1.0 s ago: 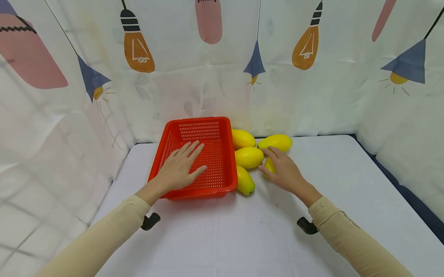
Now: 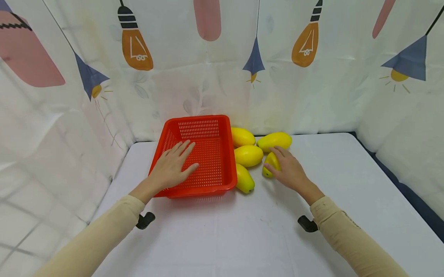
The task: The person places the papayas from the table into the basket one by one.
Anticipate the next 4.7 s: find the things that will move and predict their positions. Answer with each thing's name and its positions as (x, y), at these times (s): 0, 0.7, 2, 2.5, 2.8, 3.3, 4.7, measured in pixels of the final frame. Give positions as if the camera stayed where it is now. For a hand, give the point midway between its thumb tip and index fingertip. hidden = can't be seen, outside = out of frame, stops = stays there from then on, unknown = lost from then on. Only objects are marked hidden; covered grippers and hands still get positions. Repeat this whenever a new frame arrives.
left hand: (188, 155) (181, 155) (170, 153) (161, 154) (159, 155) (150, 153) (148, 157)

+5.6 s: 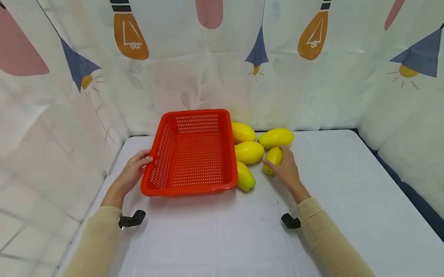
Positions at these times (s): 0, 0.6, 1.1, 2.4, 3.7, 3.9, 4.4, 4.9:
yellow papaya: (273, 160) (274, 161) (275, 161) (259, 151) (223, 143) (220, 145) (220, 149) (198, 176)
right hand: (267, 153) (269, 153) (272, 152) (257, 141) (223, 139) (220, 140) stops

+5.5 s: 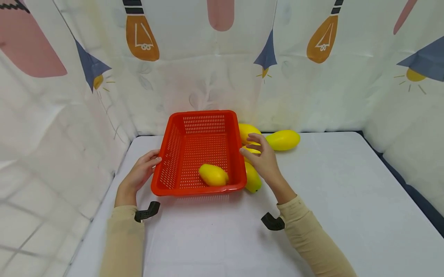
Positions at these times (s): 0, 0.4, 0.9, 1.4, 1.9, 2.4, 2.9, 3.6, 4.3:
right hand: (238, 142) (243, 143) (246, 146) (248, 150) (250, 156) (251, 160) (250, 163) (243, 169) (241, 171)

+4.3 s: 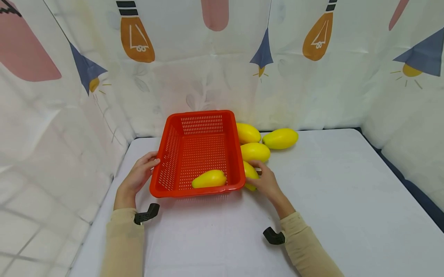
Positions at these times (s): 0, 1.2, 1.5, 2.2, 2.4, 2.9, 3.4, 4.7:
yellow papaya: (250, 176) (254, 170) (255, 169) (257, 167) (257, 166) (258, 164) (259, 162) (259, 159)
right hand: (240, 171) (246, 166) (248, 165) (251, 161) (251, 161) (253, 158) (254, 157) (255, 153)

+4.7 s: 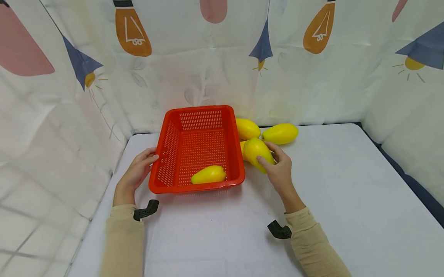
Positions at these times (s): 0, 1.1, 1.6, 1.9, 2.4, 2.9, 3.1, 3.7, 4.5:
yellow papaya: (259, 155) (251, 152) (245, 154) (243, 155) (238, 155) (234, 156) (233, 156) (226, 163) (212, 170)
right hand: (255, 149) (247, 146) (241, 149) (239, 150) (233, 151) (229, 152) (228, 152) (228, 153) (245, 144)

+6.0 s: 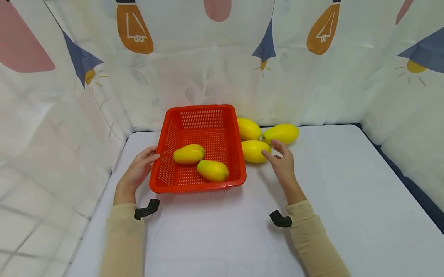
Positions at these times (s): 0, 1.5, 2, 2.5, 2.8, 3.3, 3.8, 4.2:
right hand: (261, 146) (254, 147) (253, 149) stops

